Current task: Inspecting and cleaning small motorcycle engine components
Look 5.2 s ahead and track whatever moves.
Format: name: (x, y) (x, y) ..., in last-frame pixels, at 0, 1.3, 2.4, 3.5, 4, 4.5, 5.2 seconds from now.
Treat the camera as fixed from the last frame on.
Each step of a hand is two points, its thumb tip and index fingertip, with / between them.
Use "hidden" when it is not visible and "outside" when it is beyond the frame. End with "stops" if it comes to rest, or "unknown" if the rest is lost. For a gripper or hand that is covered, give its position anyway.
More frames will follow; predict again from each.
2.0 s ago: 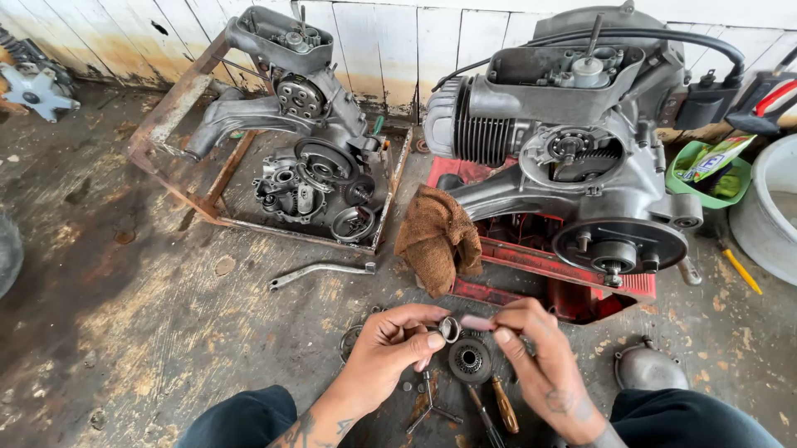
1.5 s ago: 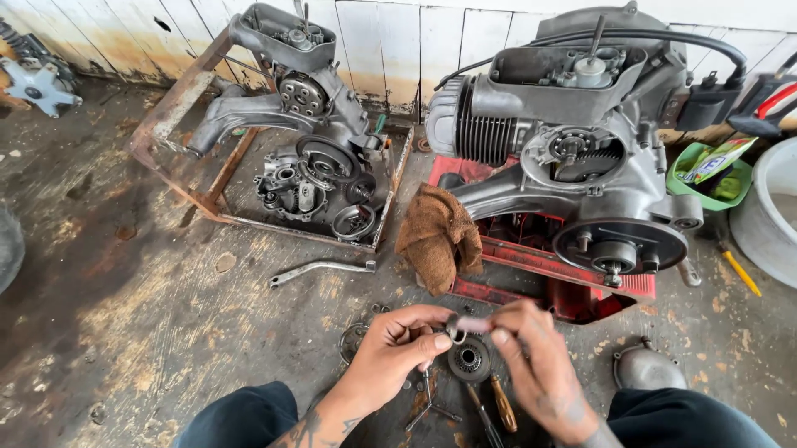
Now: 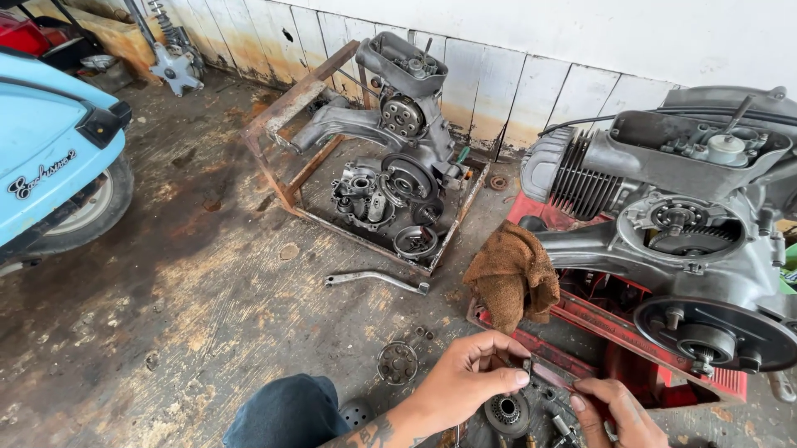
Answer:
pink toothbrush: (563, 383) (562, 426) (547, 390) (551, 389) (548, 394) (543, 393) (541, 391)
small metal spring cup: (523, 366) (527, 412) (530, 367) (530, 380) (527, 371) stops
left hand: (521, 380)/(527, 360) (512, 421)/(524, 410) (518, 378)/(534, 357) (526, 402)/(536, 374) (526, 388)/(528, 366) (527, 389)/(526, 361) (524, 390)/(517, 371)
right hand: (574, 404)/(581, 390) (573, 440)/(568, 425) (554, 410)/(559, 397) (559, 408)/(561, 397) (554, 416)/(550, 403) (547, 413)/(544, 404) (547, 412)/(541, 404)

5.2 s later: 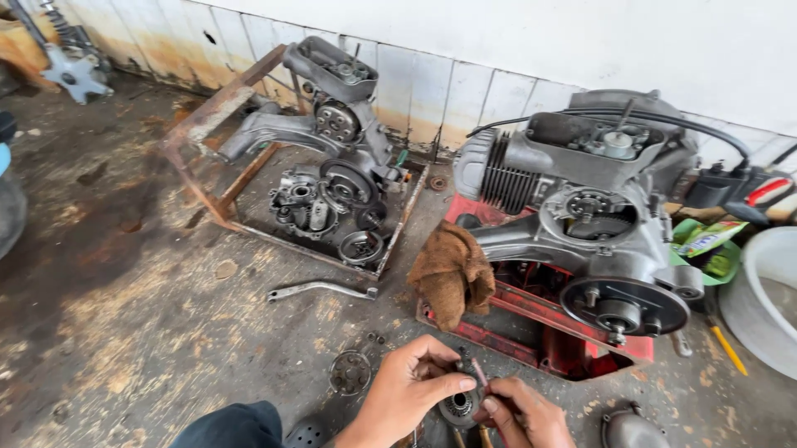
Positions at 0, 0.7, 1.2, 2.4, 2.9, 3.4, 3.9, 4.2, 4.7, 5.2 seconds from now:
pink toothbrush: (486, 383) (481, 381) (479, 381) (502, 380) (507, 378) (503, 382) (501, 379) (500, 386) (495, 385) (490, 380)
right hand: (493, 403)/(487, 396) (489, 402)/(483, 396) (486, 400)/(482, 396) (508, 399)/(505, 393) (510, 397)/(508, 391) (510, 403)/(508, 391) (506, 398)/(505, 388) (502, 405)/(501, 396) (498, 405)/(495, 396) (496, 402)/(490, 393)

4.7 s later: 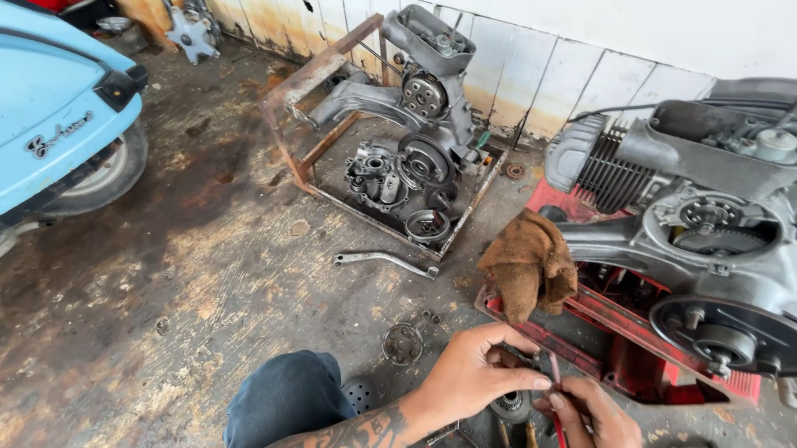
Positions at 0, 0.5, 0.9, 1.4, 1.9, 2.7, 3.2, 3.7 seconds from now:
pink toothbrush: (557, 381) (553, 375) (562, 374) (557, 379) (561, 379) (588, 362) (580, 371) (543, 364)
small metal spring cup: (538, 362) (528, 360) (530, 364) (526, 364) (528, 359) (525, 357) (515, 348) (522, 356)
left hand: (537, 384)/(531, 359) (525, 384)/(527, 354) (528, 387)/(529, 363) (526, 385)/(529, 363) (520, 380)/(527, 331) (522, 378)/(530, 351) (512, 357)/(518, 345) (513, 362)/(524, 353)
right hand: (557, 401)/(555, 391) (557, 397)/(552, 387) (571, 396)/(568, 382) (569, 402)/(562, 389) (570, 398)/(566, 386) (598, 390)/(590, 378) (586, 398)/(588, 382) (552, 379)/(552, 372)

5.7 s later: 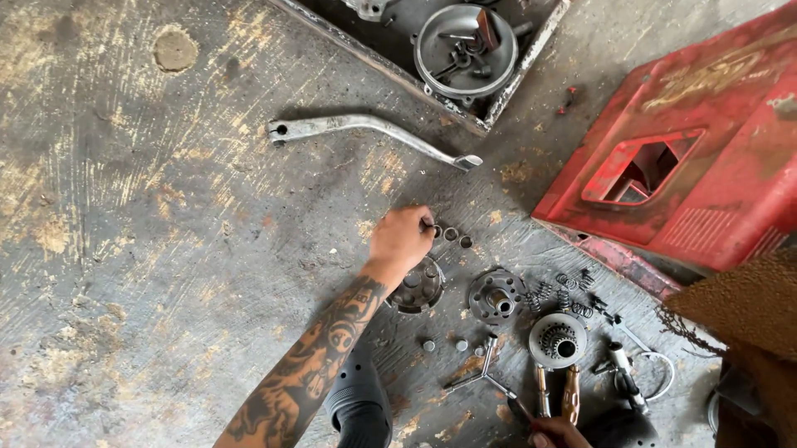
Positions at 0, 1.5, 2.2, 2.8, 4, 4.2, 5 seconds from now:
left hand: (425, 231)/(430, 227) (426, 230)/(431, 221) (423, 340)/(433, 342) (440, 350)/(448, 332) unknown
right hand: (537, 437)/(538, 426) (534, 434)/(532, 427) (549, 441)/(542, 428) (553, 437)/(548, 420) unknown

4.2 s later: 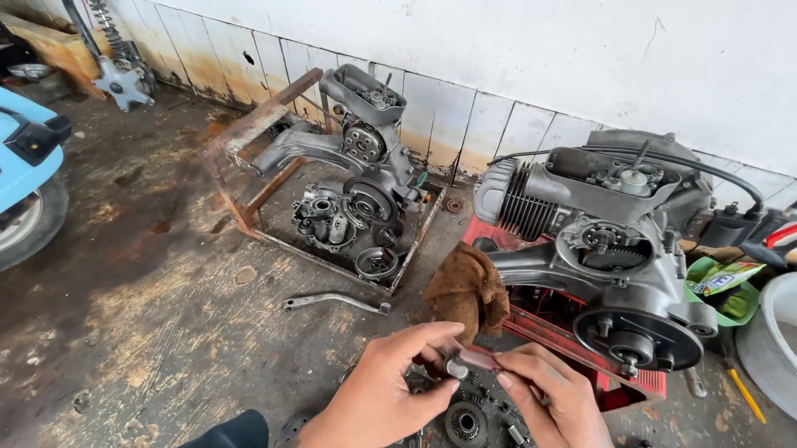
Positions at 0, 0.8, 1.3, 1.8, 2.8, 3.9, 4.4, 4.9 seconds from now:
pink toothbrush: (491, 362) (484, 363) (491, 360) (493, 359) (485, 363) (487, 365) (493, 368) (519, 365)
left hand: (449, 388)/(462, 332) (442, 389)/(459, 318) (439, 383)/(450, 325) (445, 376)/(440, 332) (445, 384)/(445, 341) (449, 389)/(447, 332) (450, 392)/(447, 329) (438, 377)/(437, 319)
right hand: (502, 383)/(497, 363) (503, 385)/(495, 363) (506, 377)/(499, 358) (507, 378)/(502, 359) (504, 383)/(495, 357) (504, 384)/(497, 361) (511, 387)/(502, 362) (535, 382)/(529, 360)

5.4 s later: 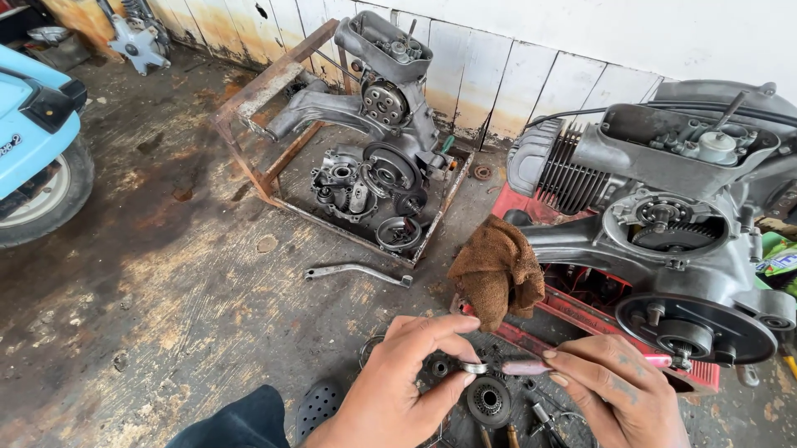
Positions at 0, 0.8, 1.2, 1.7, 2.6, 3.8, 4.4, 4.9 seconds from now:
pink toothbrush: (543, 367) (547, 367) (530, 366) (520, 360) (526, 369) (530, 394) (528, 393) (499, 393)
small metal spring cup: (474, 367) (478, 370) (477, 368) (463, 350) (487, 379) (447, 357) (460, 384) (465, 386)
left hand: (461, 382)/(474, 325) (470, 394)/(481, 356) (472, 388)/(475, 358) (454, 373)/(457, 336) (466, 393)/(484, 382) (438, 380)/(452, 335) (450, 411)/(461, 363) (458, 410)/(468, 370)
right hand: (554, 381)/(548, 358) (558, 382)/(553, 356) (541, 385)/(539, 365) (530, 385)/(529, 366) (502, 382)/(495, 377) (539, 408)/(545, 386) (538, 406)/(547, 385) (519, 408)/(504, 399)

